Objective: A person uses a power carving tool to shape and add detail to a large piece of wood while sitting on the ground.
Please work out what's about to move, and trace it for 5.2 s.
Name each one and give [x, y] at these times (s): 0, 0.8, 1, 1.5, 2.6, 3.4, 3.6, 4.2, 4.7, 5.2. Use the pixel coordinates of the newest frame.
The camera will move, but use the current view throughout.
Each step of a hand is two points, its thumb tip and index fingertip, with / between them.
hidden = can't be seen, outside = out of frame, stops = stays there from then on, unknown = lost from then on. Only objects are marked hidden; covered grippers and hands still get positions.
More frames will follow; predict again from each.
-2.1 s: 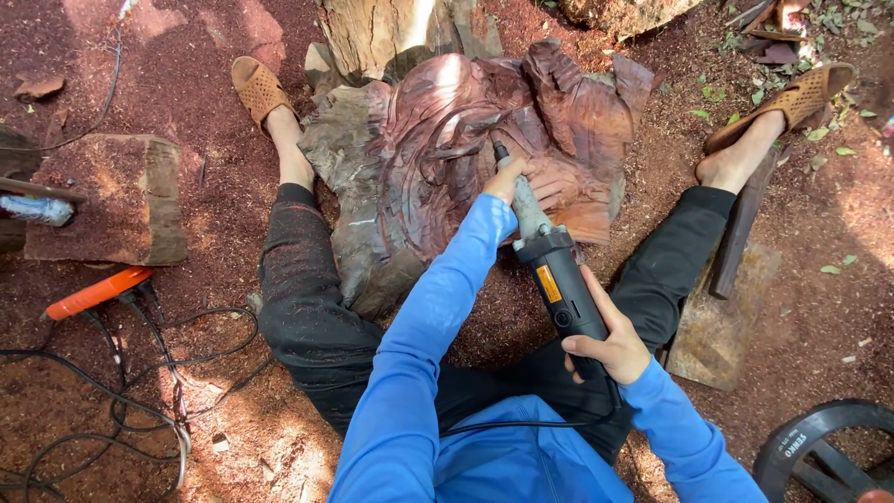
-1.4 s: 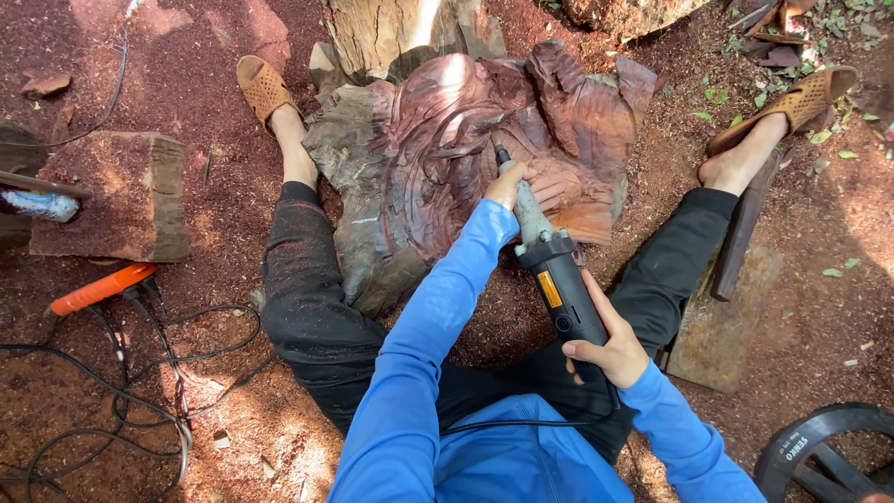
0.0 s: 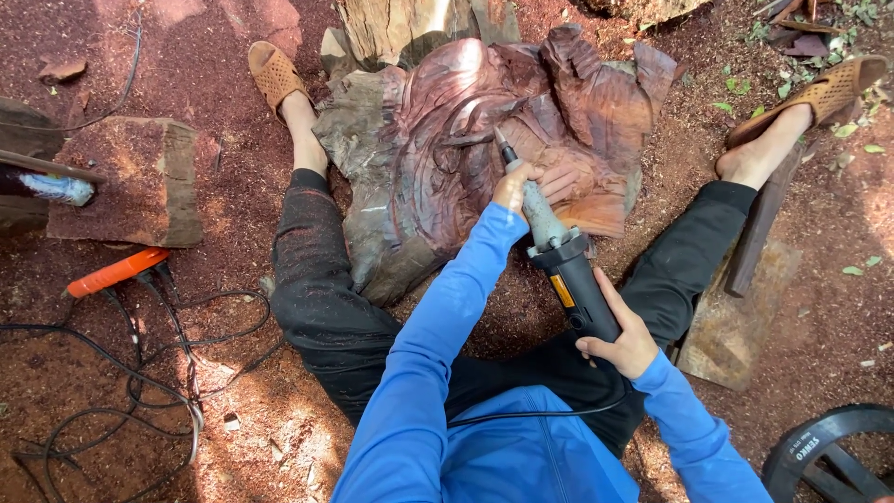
black and grey power carving tool: [566, 265] [557, 265] [556, 260] [558, 265] [590, 298] [586, 271] [587, 272] [598, 277] [567, 271] [575, 271]
left hand: [543, 171]/[542, 175] [547, 164]/[551, 166] [550, 161]/[551, 167] [552, 162]/[548, 170] [557, 210]/[563, 208] [552, 185]/[557, 195] [554, 189]/[557, 199] [553, 205]/[559, 203] [534, 177]/[536, 189] [536, 188]/[539, 188]
right hand: [577, 346]/[596, 271] [578, 353]/[598, 277] [573, 347]/[597, 271] [578, 354]/[597, 276] [627, 397]/[630, 320] [626, 350]/[627, 277] [630, 351]/[628, 277] [655, 361]/[638, 283] [600, 372]/[608, 289] [619, 375]/[616, 286]

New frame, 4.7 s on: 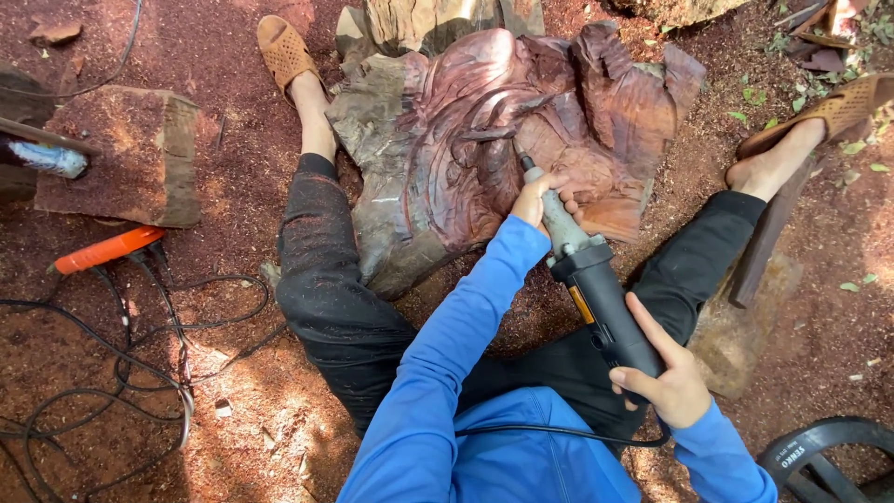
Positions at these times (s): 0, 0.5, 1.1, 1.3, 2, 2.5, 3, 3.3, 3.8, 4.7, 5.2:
black and grey power carving tool: [588, 275] [596, 276] [603, 282] [610, 291] [638, 322] [615, 281] [620, 278] [621, 283] [618, 288] [621, 288] [634, 302]
left hand: [559, 176]/[561, 189] [560, 187]/[562, 188] [559, 193]/[577, 184] [565, 203]/[582, 194] [611, 235]/[623, 228] [572, 199]/[586, 197] [574, 201]/[591, 195] [574, 204]/[592, 196] [567, 203]/[585, 195] [569, 206]/[582, 194] [579, 218]/[593, 204]
right hand: [618, 381]/[631, 297] [637, 385]/[639, 296] [653, 386]/[646, 296] [659, 405]/[655, 311] [676, 422]/[680, 336] [655, 378]/[657, 292] [666, 377]/[661, 290] [667, 381]/[662, 294] [665, 384]/[659, 295] [669, 388]/[662, 298] [681, 402]/[673, 314]

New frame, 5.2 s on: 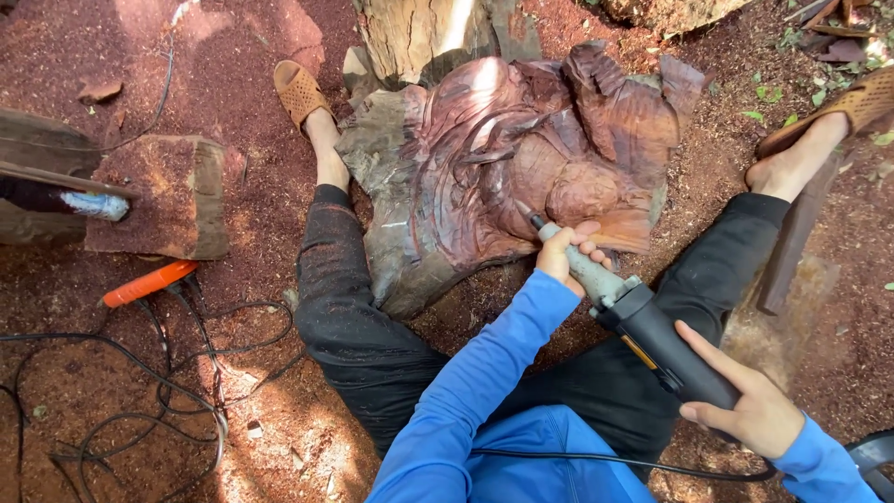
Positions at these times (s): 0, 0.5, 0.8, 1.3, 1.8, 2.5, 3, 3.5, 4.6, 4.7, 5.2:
black and grey power carving tool: [637, 316] [624, 299] [626, 299] [659, 343] [591, 286] [588, 284] [595, 283] [611, 289] [641, 302] [644, 304] [647, 259]
left hand: [578, 233]/[592, 219] [569, 222]/[588, 215] [570, 224]/[589, 214] [619, 260]/[633, 254] [574, 191]/[589, 195] [566, 194]/[579, 194] [570, 196]/[570, 202] [575, 203]/[576, 207] [588, 218]/[601, 213] [592, 215]/[613, 209] [590, 191]/[598, 189]
right hand: [691, 418]/[678, 327] [679, 394]/[667, 305] [682, 396]/[667, 306] [704, 449]/[702, 364] [608, 389]/[626, 303] [617, 382]/[626, 296] [632, 382]/[636, 295] [660, 384]/[654, 295] [702, 399]/[686, 307] [702, 401]/[688, 307] [717, 349]/[691, 263]

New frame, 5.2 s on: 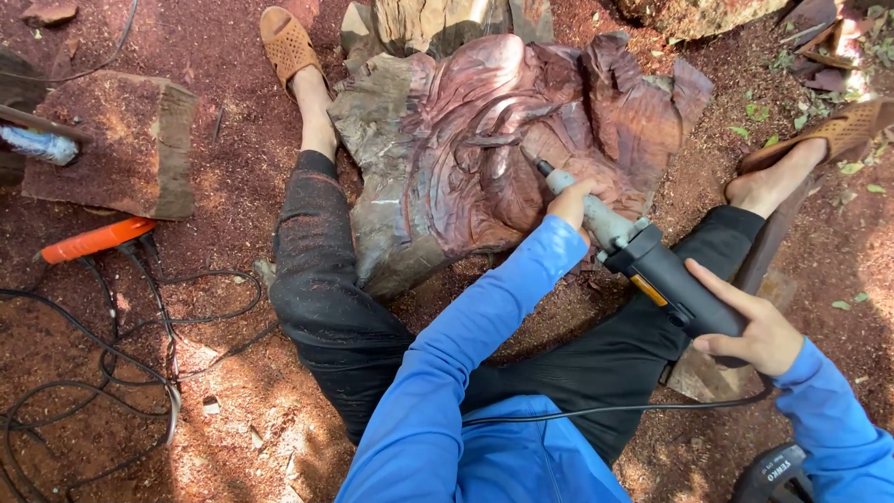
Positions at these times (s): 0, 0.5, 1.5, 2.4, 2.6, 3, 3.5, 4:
black and grey power carving tool: [645, 258] [646, 255] [658, 258] [662, 261] [665, 262] [667, 257] [670, 257] [676, 254]
left hand: [596, 185]/[604, 183] [594, 185]/[602, 180] [595, 195]/[607, 188] [593, 201]/[602, 195] [594, 204]/[605, 198] [596, 197]/[603, 195] stops
right hand: [703, 352]/[689, 267] [711, 346]/[690, 258] [734, 346]/[702, 261] [749, 347]/[707, 262] [751, 348]/[707, 262] [755, 343]/[712, 258] [759, 340]/[714, 255] [769, 335]/[719, 251]

